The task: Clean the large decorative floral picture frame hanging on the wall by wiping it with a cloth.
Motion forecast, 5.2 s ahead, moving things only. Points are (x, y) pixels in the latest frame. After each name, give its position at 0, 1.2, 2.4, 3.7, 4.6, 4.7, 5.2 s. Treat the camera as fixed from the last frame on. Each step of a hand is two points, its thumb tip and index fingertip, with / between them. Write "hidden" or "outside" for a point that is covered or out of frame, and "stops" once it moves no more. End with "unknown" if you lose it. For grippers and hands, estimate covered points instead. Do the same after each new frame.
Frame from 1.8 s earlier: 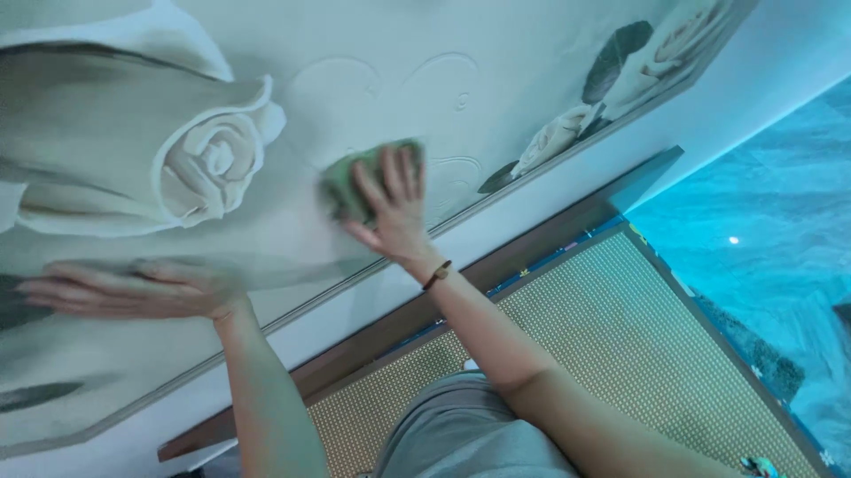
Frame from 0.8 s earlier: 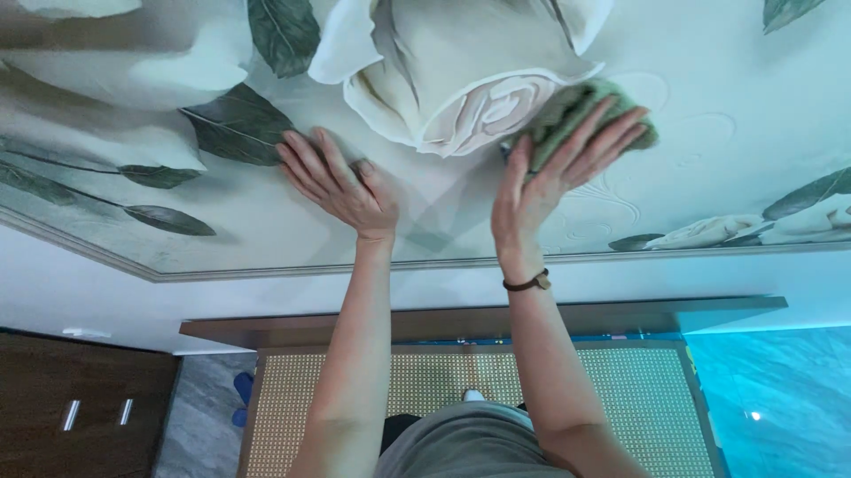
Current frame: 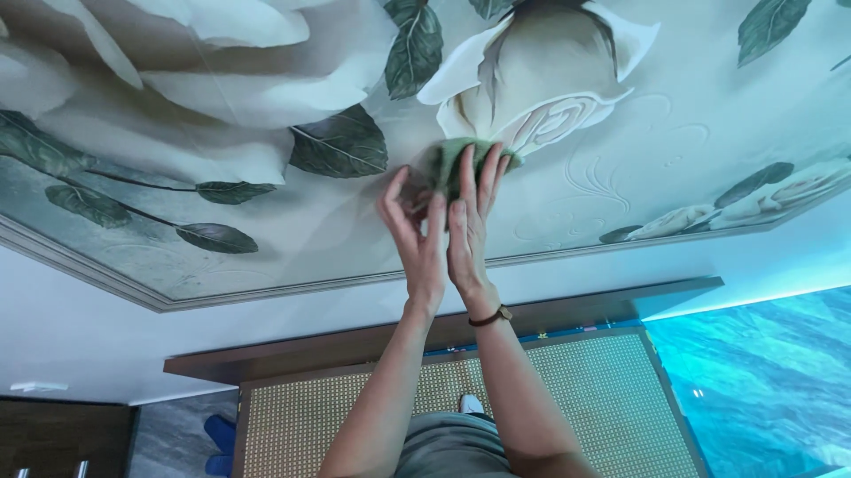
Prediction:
green cleaning cloth: (465, 166) (433, 166) (71, 137) (119, 275) (94, 195) outside outside
left hand: (432, 198)/(404, 171) (467, 199)/(457, 165) (171, 138)/(76, 112) (176, 253)/(127, 257) (185, 189)/(111, 164) (105, 155)/(8, 123) (163, 52)/outside
right hand: (452, 200)/(475, 149) (510, 203)/(576, 184) (551, 176)/(625, 155) (571, 94)/(613, 74) (604, 87)/(605, 74) (602, 86)/(610, 69) (571, 77)/(649, 33)

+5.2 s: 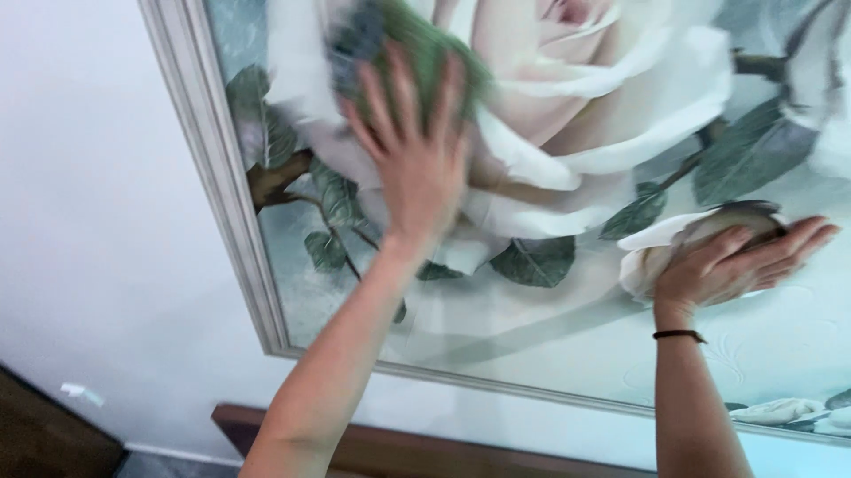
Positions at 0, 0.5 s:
green cleaning cloth: (406, 60) (423, 65)

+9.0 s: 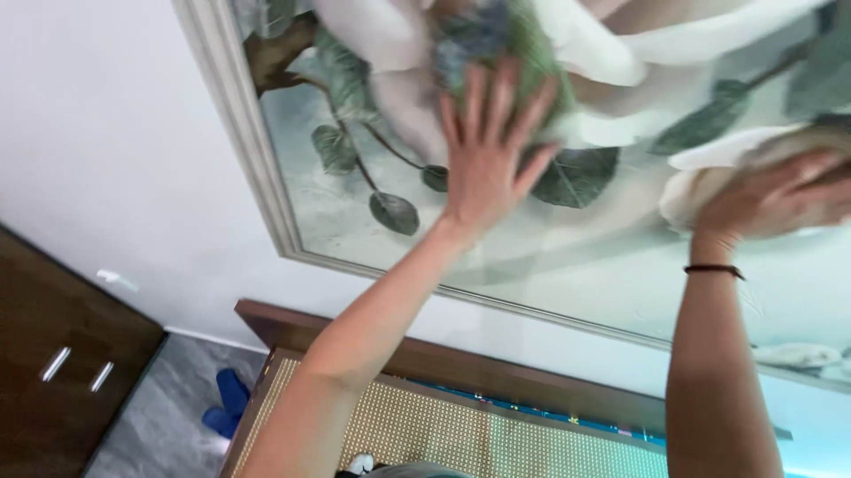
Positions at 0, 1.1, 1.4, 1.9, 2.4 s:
green cleaning cloth: (503, 64) outside outside outside outside
left hand: (542, 145)/(534, 86) (783, 16)/outside outside outside outside
right hand: (816, 157)/outside outside (775, 126)/outside outside (800, 170)/outside

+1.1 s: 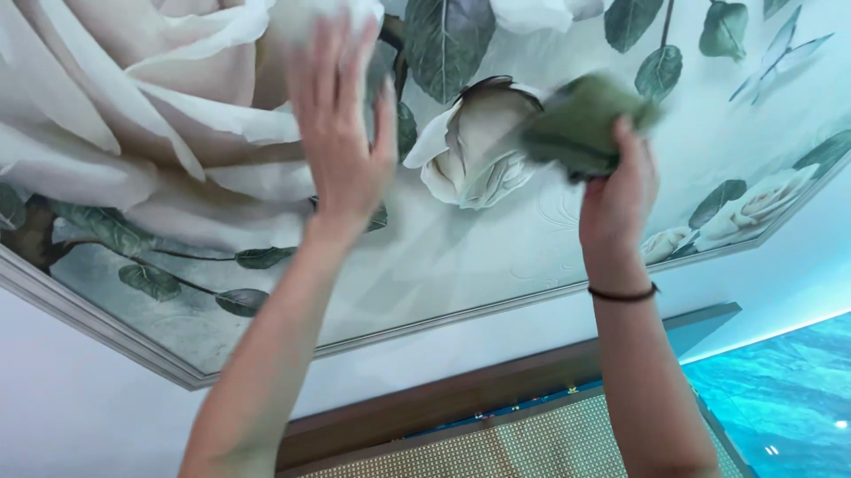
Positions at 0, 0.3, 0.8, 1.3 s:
green cleaning cloth: (589, 126) (535, 76) (666, 76) (589, 104)
left hand: (389, 89)/(372, 34) (398, 45)/outside (394, 49)/outside (386, 57)/outside
right hand: (626, 125)/(618, 104) (487, 129)/(501, 79) (602, 108)/(644, 69) (534, 145)/(571, 103)

